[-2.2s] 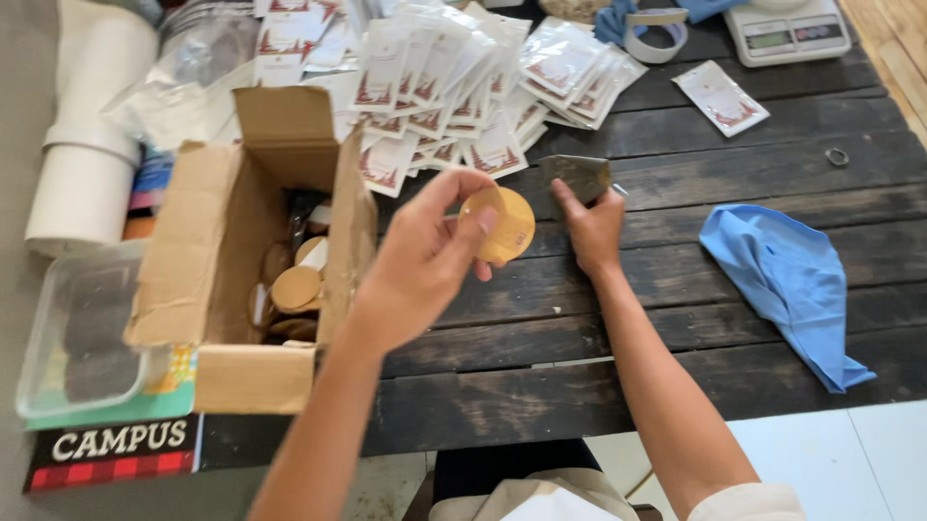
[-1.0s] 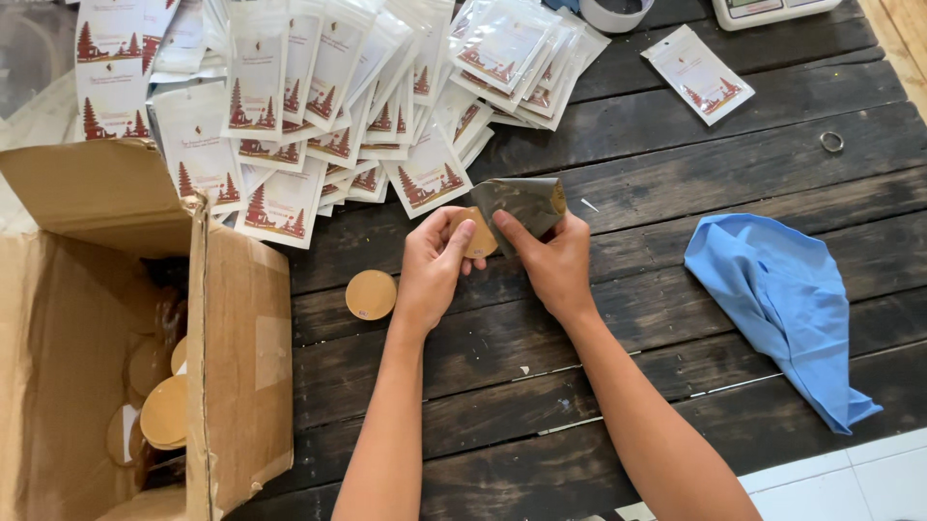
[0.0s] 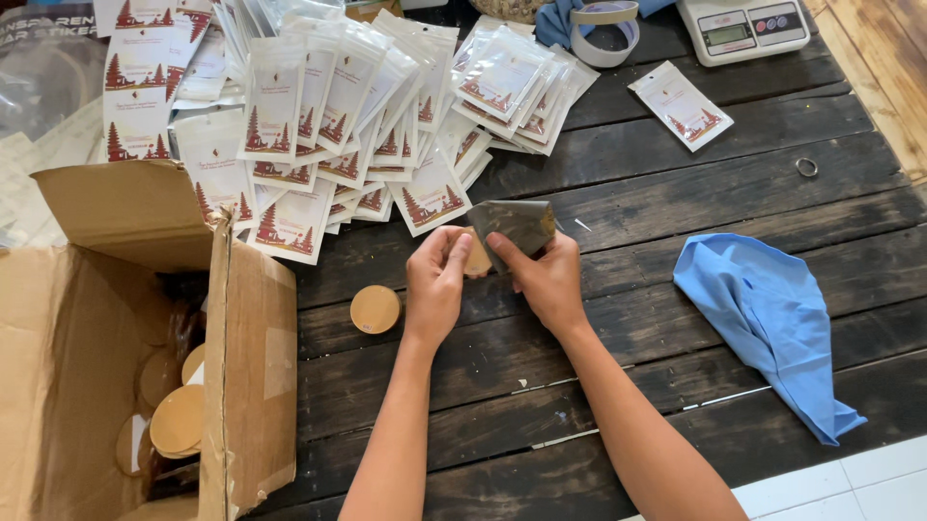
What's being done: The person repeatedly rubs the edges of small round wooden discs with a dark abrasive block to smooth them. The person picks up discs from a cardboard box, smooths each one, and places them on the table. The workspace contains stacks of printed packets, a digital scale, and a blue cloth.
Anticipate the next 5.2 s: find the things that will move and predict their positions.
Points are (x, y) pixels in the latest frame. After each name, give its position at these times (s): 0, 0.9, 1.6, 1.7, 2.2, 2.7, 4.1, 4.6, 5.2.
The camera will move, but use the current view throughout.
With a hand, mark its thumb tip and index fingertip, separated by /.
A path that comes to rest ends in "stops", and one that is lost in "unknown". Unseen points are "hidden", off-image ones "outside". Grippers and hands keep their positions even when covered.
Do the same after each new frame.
left hand: (468, 236)/(480, 240) (453, 234)/(465, 237) (467, 239)/(479, 245) (453, 233)/(465, 237) (449, 232)/(463, 236) (466, 237)/(478, 243) (449, 231)/(462, 232) stops

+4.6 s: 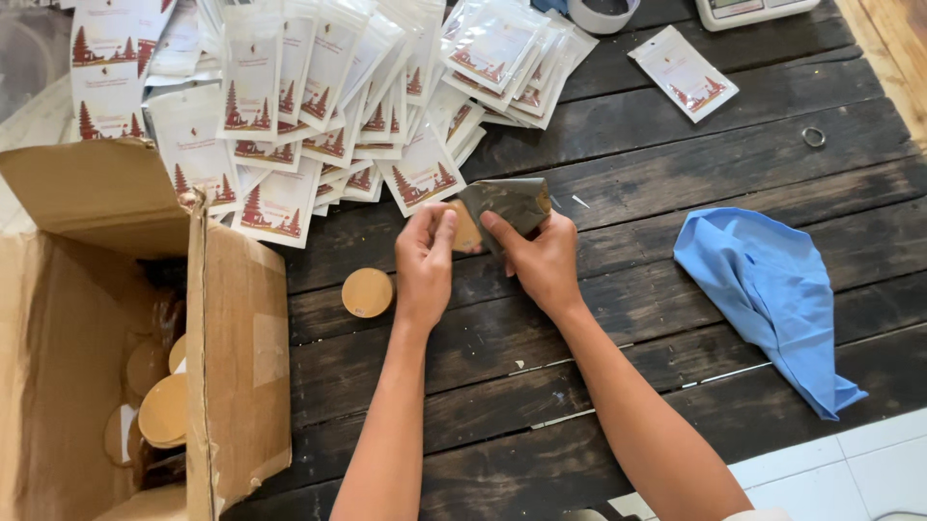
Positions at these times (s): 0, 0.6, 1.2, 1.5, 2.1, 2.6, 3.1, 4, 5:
round wooden disc: (461, 227) (456, 228) (471, 234) (470, 234) (455, 207) (469, 214) (476, 220) (477, 231) (470, 225)
dark folded sandpaper: (507, 207) (502, 210) (512, 207) (511, 207) (520, 198) (529, 194) (524, 196) (525, 197) (516, 199)
left hand: (453, 214)/(466, 215) (449, 214)/(461, 211) (464, 221)/(477, 222) (463, 222)/(476, 223) (451, 219)/(434, 200) (467, 222)/(453, 179) (468, 221)/(466, 208) (473, 229)/(468, 214) (460, 222)/(462, 210)
right hand: (487, 211)/(504, 247) (483, 221)/(506, 254) (489, 213)/(508, 250) (488, 211)/(507, 248) (499, 204)/(514, 235) (502, 197)/(515, 223) (502, 202)/(516, 230) (495, 206)/(514, 234) (489, 212)/(507, 211)

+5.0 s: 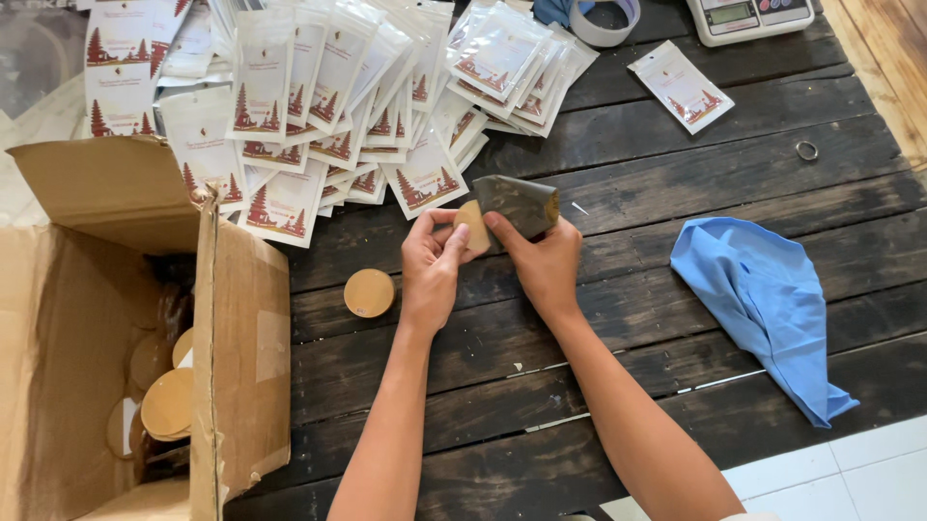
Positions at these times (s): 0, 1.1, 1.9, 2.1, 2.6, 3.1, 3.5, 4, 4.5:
dark folded sandpaper: (517, 204) (513, 208) (508, 212) (501, 215) (509, 211) (519, 205) (520, 205) (514, 208) (523, 202)
right hand: (490, 216)/(508, 216) (488, 218)/(503, 228) (484, 220)/(500, 240) (478, 227)/(500, 242) (483, 221)/(502, 231) (492, 212)/(505, 222) (492, 211)/(507, 222) (489, 218)/(505, 225) (496, 210)/(510, 217)

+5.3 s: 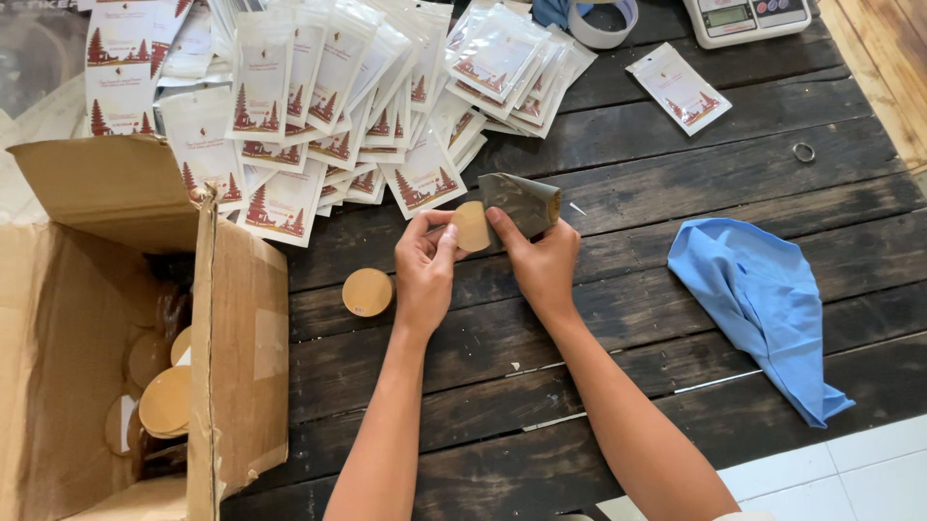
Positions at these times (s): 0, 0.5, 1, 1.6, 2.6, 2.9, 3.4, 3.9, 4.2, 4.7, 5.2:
dark folded sandpaper: (521, 203) (512, 207) (516, 203) (497, 219) (498, 220) (499, 220) (491, 223) (516, 208) (508, 212) stops
right hand: (492, 209)/(505, 223) (487, 217)/(503, 226) (491, 211)/(504, 223) (481, 224)/(496, 235) (471, 226)/(496, 244) (477, 225)/(496, 246) (468, 229)/(490, 251) (491, 213)/(508, 238) (482, 219)/(500, 239) stops

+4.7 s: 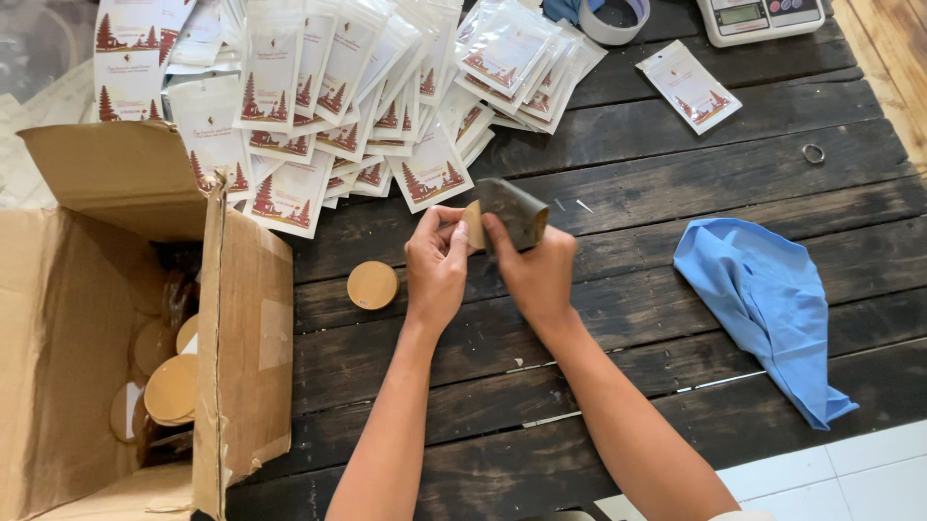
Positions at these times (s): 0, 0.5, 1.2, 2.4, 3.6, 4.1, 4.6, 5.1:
round wooden disc: (474, 226) (476, 229) (488, 229) hidden (491, 235) stops
dark folded sandpaper: (513, 211) (514, 207) (528, 202) (509, 213) (530, 202) (514, 209) (529, 202) (519, 206)
left hand: (460, 226)/(469, 215) (463, 228)/(472, 215) (467, 232)/(478, 220) (472, 235)/(484, 228) stops
right hand: (483, 215)/(502, 240) (483, 216)/(504, 237) (498, 206)/(516, 231) (486, 217)/(504, 244) (502, 210)/(520, 235) (487, 217)/(506, 239) (501, 207)/(517, 231) (495, 209)/(511, 235)

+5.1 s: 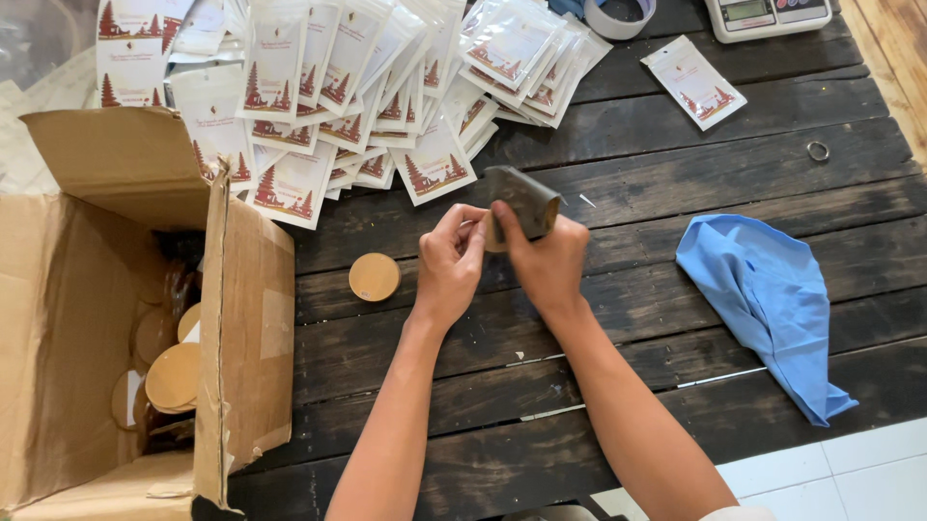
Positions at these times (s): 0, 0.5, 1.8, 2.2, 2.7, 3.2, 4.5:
round wooden disc: (494, 230) (494, 230) (491, 225) (489, 225) (484, 217) (482, 221) (475, 215)
dark folded sandpaper: (523, 200) (528, 200) (532, 196) (532, 198) (545, 191) (548, 189) (552, 188)
left hand: (478, 228)/(492, 223) (476, 230)/(490, 225) (469, 227)/(484, 219) (467, 227)/(480, 217) (458, 218)/(468, 206) (458, 215)/(462, 209) (452, 212)/(455, 206)
right hand: (499, 203)/(515, 229) (499, 206)/(515, 229) (507, 198)/(519, 234) (507, 197)/(518, 231) (516, 194)/(525, 215) (515, 187)/(524, 200) (520, 190)/(530, 197)

